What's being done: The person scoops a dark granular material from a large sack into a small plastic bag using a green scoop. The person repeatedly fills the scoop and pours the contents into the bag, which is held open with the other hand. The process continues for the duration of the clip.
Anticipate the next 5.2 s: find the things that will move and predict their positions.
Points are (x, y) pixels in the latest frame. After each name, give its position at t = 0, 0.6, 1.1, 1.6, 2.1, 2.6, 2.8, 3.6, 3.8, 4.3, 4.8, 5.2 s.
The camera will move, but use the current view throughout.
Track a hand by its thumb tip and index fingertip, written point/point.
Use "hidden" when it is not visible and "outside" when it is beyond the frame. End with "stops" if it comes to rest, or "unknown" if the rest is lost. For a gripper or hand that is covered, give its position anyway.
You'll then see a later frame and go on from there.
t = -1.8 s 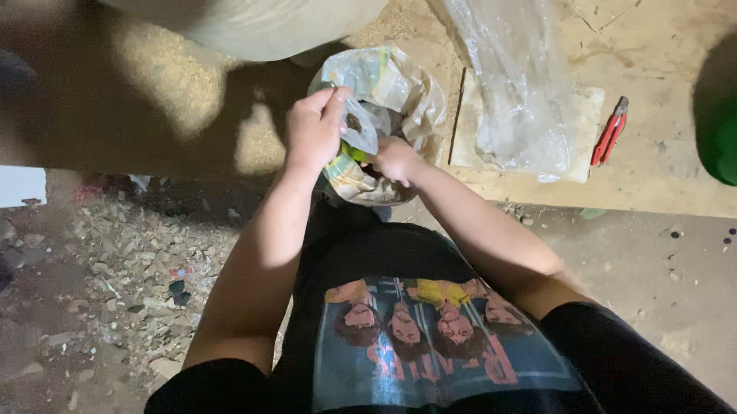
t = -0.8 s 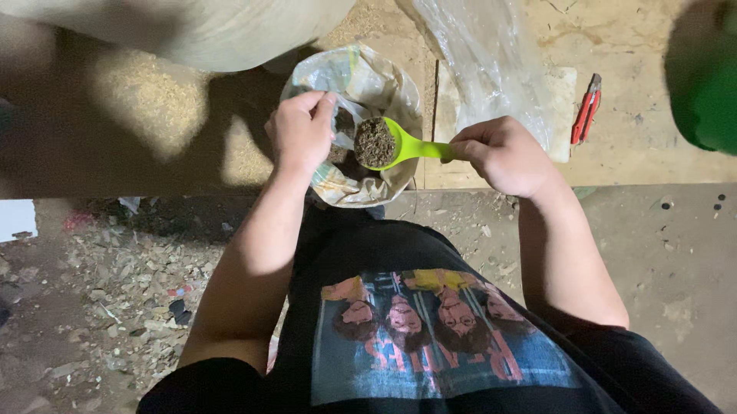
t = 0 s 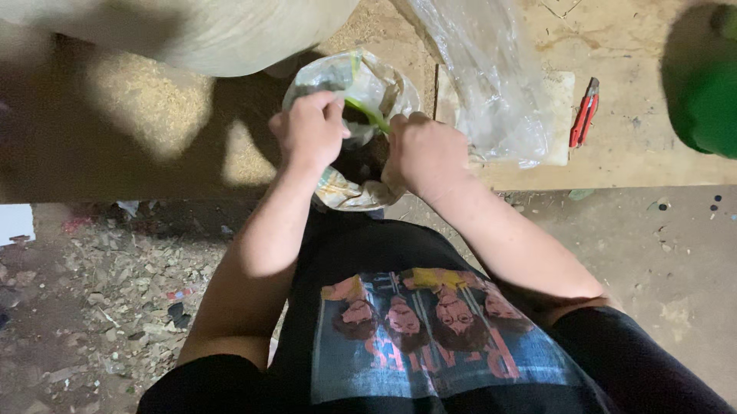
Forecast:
green plastic scoop: (366, 113) (399, 152) (337, 132) (327, 150) (348, 169) (380, 166) (402, 156) (385, 107) (384, 108) (392, 116) (349, 163) (346, 156)
small clear plastic bag: (355, 127) (364, 98) (351, 86) (351, 86) (351, 86) (351, 86) (351, 86) (358, 131) (355, 131) (347, 117) (361, 120) (361, 120)
left hand: (340, 100)/(343, 100) (336, 56)/(347, 56) (308, 93)/(274, 72) (309, 165)/(276, 133) (305, 160)/(275, 124) (306, 129)/(279, 109) (331, 117)/(321, 126) (347, 121)/(343, 120) (342, 123)/(337, 125) (333, 111)/(333, 110) (306, 145)/(266, 123) (332, 175)/(292, 139)
right hand: (397, 135)/(404, 133) (440, 163)/(444, 163) (366, 150)/(362, 141) (348, 159)/(342, 158) (376, 165)/(371, 164) (425, 160)/(417, 160) (452, 155)/(445, 157) (422, 110)/(423, 105) (418, 113)/(417, 109) (447, 136)/(439, 126) (379, 180)/(377, 174) (364, 174)/(361, 165)

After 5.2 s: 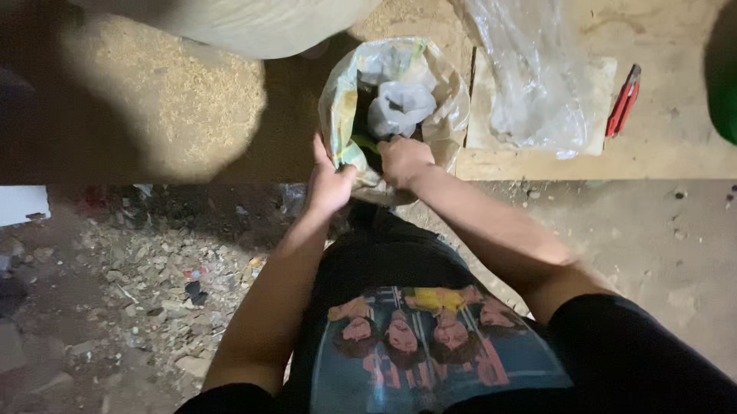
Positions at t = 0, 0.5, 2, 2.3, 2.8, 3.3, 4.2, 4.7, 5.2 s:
green plastic scoop: (367, 144) (368, 160) (447, 140) (440, 135) (437, 133) (456, 144) hidden hidden (369, 95)
small clear plastic bag: (400, 108) (400, 108) (405, 125) (405, 134) (406, 128) (398, 128) (371, 145) (394, 142) (395, 139)
left hand: (353, 163)/(313, 125) (339, 164)/(309, 125) (390, 119)/(387, 117) (396, 131)/(395, 121) (394, 126)/(389, 122) (383, 96)/(379, 97) (339, 139)/(335, 135) (368, 153)/(366, 153) (362, 148)/(357, 149)
right hand: (385, 163)/(382, 153) (384, 161)/(378, 157) (511, 152)/(504, 165) (487, 148)/(487, 148) (457, 148)/(471, 156) (499, 180)/(506, 181) (399, 120)/(404, 108) (378, 111)/(381, 109) (372, 98)/(376, 107)

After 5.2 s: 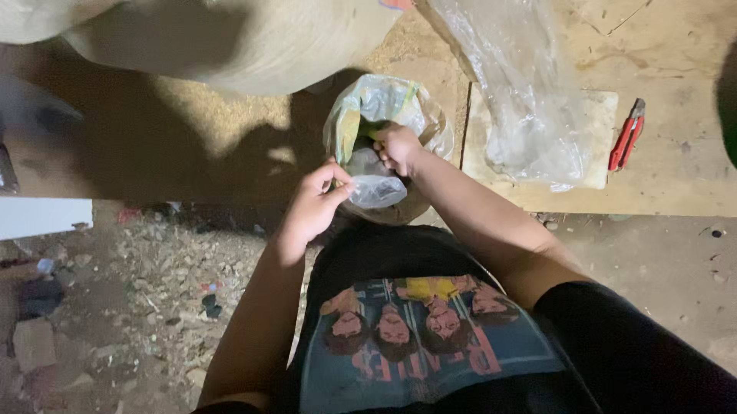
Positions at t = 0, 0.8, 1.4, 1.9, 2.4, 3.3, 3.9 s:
green plastic scoop: (370, 131) (391, 168) (369, 204) (382, 208) (377, 200) (370, 189) (408, 209)
small clear plastic bag: (374, 189) (348, 193) (347, 186) (375, 144) (366, 160) (364, 158) (355, 177)
left hand: (352, 188)/(348, 188) (323, 178)/(321, 176) (327, 165)/(325, 166) (352, 129)/(351, 129) (338, 157)/(338, 154) (332, 150)/(333, 149) (329, 167)/(329, 164)
right hand: (373, 134)/(376, 142) (436, 189)/(424, 182) (415, 233)/(400, 214) (413, 229)/(409, 217) (388, 202)/(392, 199) (402, 198)/(401, 198) (468, 216)/(466, 218)

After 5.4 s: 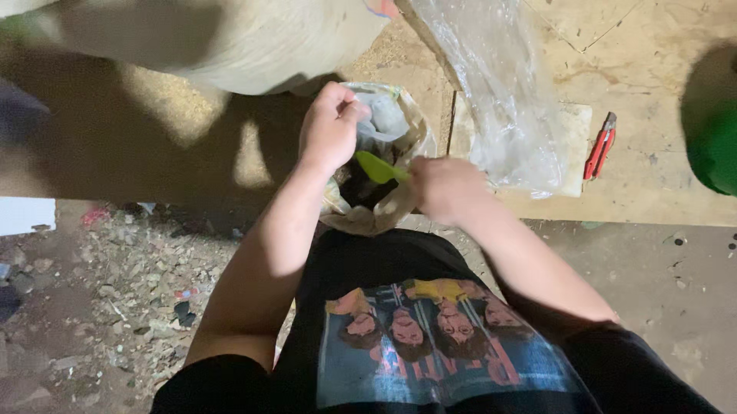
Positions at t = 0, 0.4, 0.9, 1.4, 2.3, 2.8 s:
green plastic scoop: (383, 169) (368, 170) (353, 170) (366, 169) (384, 129) (384, 169)
small clear plastic bag: (379, 122) (362, 122) (374, 128) (359, 132) (356, 142) (354, 111)
left hand: (360, 105)/(353, 103) (338, 113)/(337, 109) (345, 117)/(344, 113) (327, 118)/(326, 116) (328, 127)/(326, 125) (323, 82)/(321, 80)
right hand: (413, 184)/(421, 177) (345, 158)/(348, 155) (352, 161)/(350, 161) (401, 168)/(396, 167) (431, 150)/(426, 140) (428, 173)/(426, 172)

